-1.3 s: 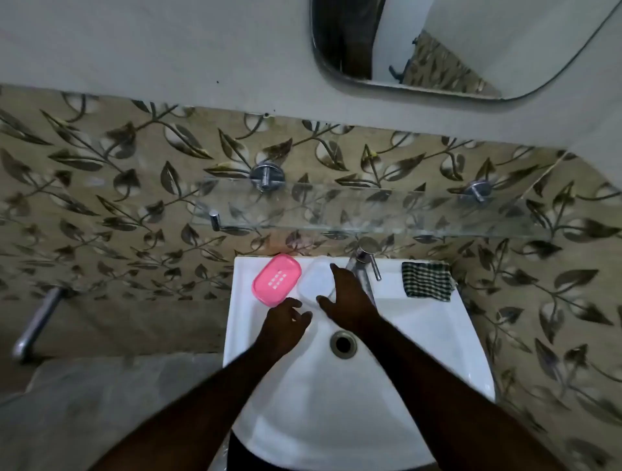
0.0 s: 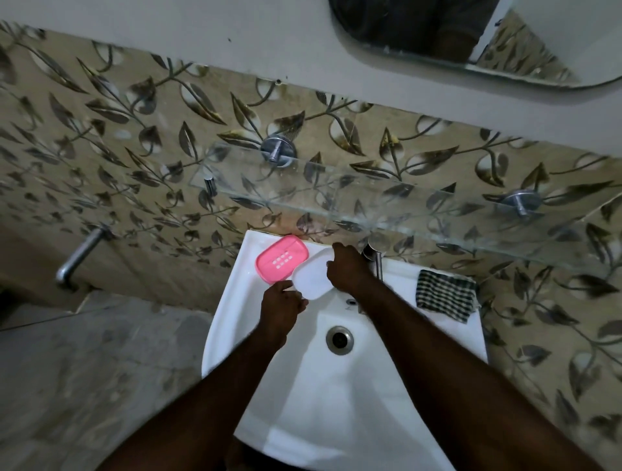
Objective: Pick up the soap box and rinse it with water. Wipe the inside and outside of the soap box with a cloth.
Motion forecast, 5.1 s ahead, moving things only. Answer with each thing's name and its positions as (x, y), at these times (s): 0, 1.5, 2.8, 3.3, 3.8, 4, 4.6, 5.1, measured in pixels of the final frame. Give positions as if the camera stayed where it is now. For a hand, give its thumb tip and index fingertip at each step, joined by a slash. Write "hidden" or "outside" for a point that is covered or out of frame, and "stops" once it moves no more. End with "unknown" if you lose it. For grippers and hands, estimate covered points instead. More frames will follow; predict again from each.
white soap box lid: (314, 275) (327, 288) (329, 286) (337, 288) (346, 303) (338, 288) (350, 289) (370, 280)
checkered cloth: (446, 295) (446, 295) (446, 295) (446, 295) (446, 295) (446, 295) (447, 285) (409, 309)
left hand: (296, 297)/(296, 286) (293, 276)/(300, 280) (280, 246)/(306, 261) (274, 241)/(298, 260) (331, 277)/(350, 288) (322, 275)/(353, 281) (334, 283)/(353, 278) (351, 267)/(373, 263)
right hand: (331, 262)/(337, 248) (352, 297)/(354, 291) (334, 288)/(343, 281) (344, 287)/(352, 281) (380, 275)/(371, 291) (415, 288)/(413, 294) (427, 296)/(431, 295) (439, 294)/(446, 302)

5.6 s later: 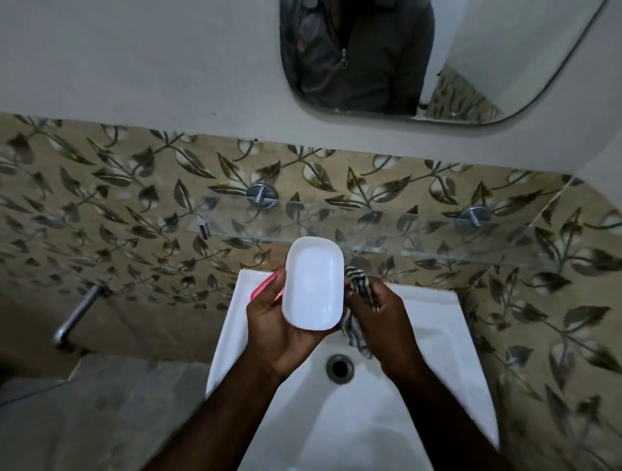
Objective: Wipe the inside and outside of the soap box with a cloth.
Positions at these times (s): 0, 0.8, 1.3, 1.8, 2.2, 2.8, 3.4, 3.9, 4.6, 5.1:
white soap box lid: (314, 284) (306, 289) (328, 286) (332, 281) (316, 276) (334, 270) (336, 271) (328, 278) (327, 282) (322, 275)
checkered cloth: (359, 306) (376, 316) (351, 310) (348, 305) (325, 306) (330, 330) (329, 329) (320, 336) (322, 330) (309, 342)
left hand: (296, 272)/(324, 267) (283, 262)/(316, 260) (324, 275)/(359, 274) (328, 272)/(355, 275) (314, 268)/(349, 279) (319, 244)/(356, 259) (326, 250)/(349, 261) (312, 253)/(340, 254) (311, 249)/(331, 254) (301, 242)/(326, 249)
right hand: (349, 288)/(344, 284) (372, 296)/(376, 283) (345, 280)/(340, 275) (342, 268)/(336, 266) (327, 267)/(323, 262) (322, 301)/(317, 290) (328, 302)/(324, 302) (317, 331)/(318, 335) (330, 339)/(322, 337) (313, 336)/(309, 330)

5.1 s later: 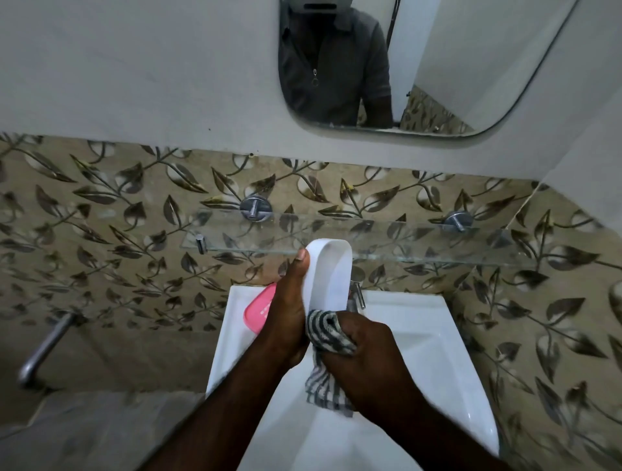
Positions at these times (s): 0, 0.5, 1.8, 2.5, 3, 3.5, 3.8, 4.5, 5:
white soap box lid: (328, 283) (324, 288) (315, 313) (312, 311) (311, 313) (314, 310) (310, 313) (318, 309) (310, 298)
checkered cloth: (328, 348) (328, 343) (318, 353) (316, 348) (323, 334) (311, 347) (324, 332) (327, 334) (306, 356)
left hand: (309, 250)/(328, 258) (310, 254)/(325, 258) (301, 290)/(333, 295) (292, 290)/(325, 291) (288, 289)/(325, 290) (293, 289)/(324, 297) (289, 289)/(319, 292) (301, 273)/(328, 286) (309, 280)/(316, 280)
right hand: (325, 344)/(320, 339) (330, 347)/(315, 334) (303, 359)/(302, 345) (328, 351)/(303, 331) (326, 345)/(314, 329) (309, 349)/(300, 341) (331, 338)/(313, 322) (332, 341)/(318, 324) (288, 341)/(287, 328)

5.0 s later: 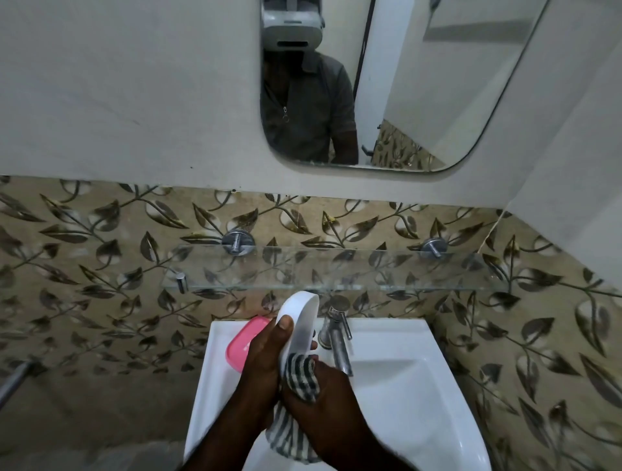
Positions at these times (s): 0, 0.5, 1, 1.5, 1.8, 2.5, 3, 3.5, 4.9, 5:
white soap box lid: (297, 335) (296, 335) (285, 329) (293, 339) (294, 344) (288, 347) (292, 350) (296, 370) (295, 385) (302, 393)
checkered cloth: (296, 398) (297, 400) (291, 387) (300, 391) (297, 406) (340, 367) (341, 344) (299, 350) (298, 409) (303, 428)
left hand: (297, 317)/(303, 314) (282, 313)/(296, 311) (268, 303)/(295, 313) (278, 307)/(306, 317) (280, 312)/(301, 325) (263, 310)/(308, 320) (266, 319)/(299, 322) (282, 331)/(317, 331) (273, 347)/(311, 363) (277, 351)/(318, 371)
right hand: (277, 384)/(276, 368) (291, 401)/(277, 385) (300, 393)/(283, 380) (320, 397)/(292, 386) (306, 406)/(289, 403) (333, 343)/(322, 330) (329, 335)/(317, 333) (301, 368)/(292, 331) (300, 411)/(291, 396) (310, 430)/(293, 411)

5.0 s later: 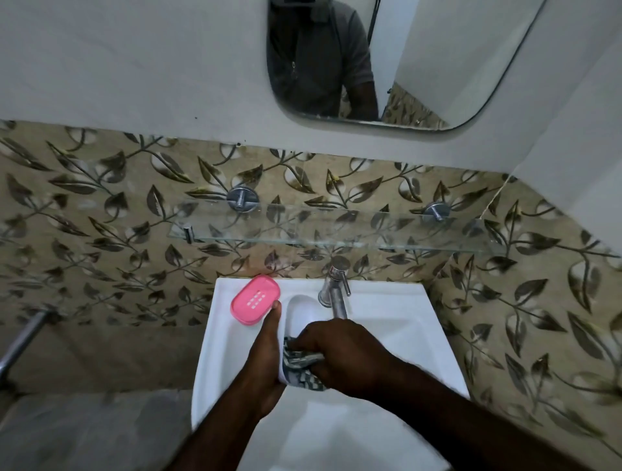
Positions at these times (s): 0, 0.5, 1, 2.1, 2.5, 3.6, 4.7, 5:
white soap box lid: (302, 337) (302, 336) (307, 324) (290, 307) (296, 314) (289, 288) (302, 305) (300, 296)
checkered cloth: (302, 365) (306, 342) (311, 324) (286, 343) (300, 306) (297, 289) (302, 314) (302, 311)
left hand: (279, 299)/(317, 319) (289, 297)/(319, 316) (293, 282)/(316, 300) (271, 275)/(294, 285) (281, 278)/(298, 282) (270, 265)/(297, 267) (283, 277)/(316, 286) (285, 268)/(317, 282)
right hand: (309, 366)/(293, 351) (310, 342)/(294, 331) (315, 319)/(312, 308) (299, 334)/(270, 329) (314, 309)/(299, 292) (290, 280)/(278, 271) (304, 324)/(299, 305) (297, 312)/(304, 312)

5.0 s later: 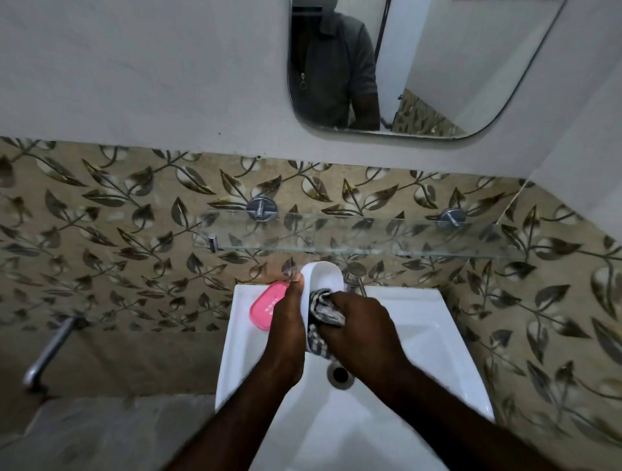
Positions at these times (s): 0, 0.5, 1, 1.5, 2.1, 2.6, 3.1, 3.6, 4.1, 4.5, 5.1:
white soap box lid: (321, 303) (323, 311) (328, 296) (327, 293) (328, 294) (345, 308) (323, 327) (330, 312) (313, 317) (320, 313) (310, 311)
checkered cloth: (324, 318) (326, 314) (332, 290) (336, 337) (383, 309) (397, 309) (380, 298) (358, 307) (329, 316) (355, 305) (356, 330)
left hand: (305, 276)/(338, 289) (307, 278)/(335, 286) (313, 261)/(337, 267) (309, 268)/(329, 272) (351, 313)/(309, 253) (369, 327)/(337, 262) (336, 330)/(327, 304) (346, 322)/(337, 306) (342, 318)/(329, 307) (343, 322)/(336, 309) (322, 307)/(319, 284)
right hand: (319, 319)/(325, 319) (325, 322)/(318, 302) (340, 292)/(336, 276) (318, 310)/(325, 330) (370, 279)/(361, 281) (368, 307)/(377, 288) (371, 305)/(365, 282) (367, 323)/(350, 275) (345, 326)/(326, 281) (349, 317)/(333, 281) (332, 313)/(333, 274)

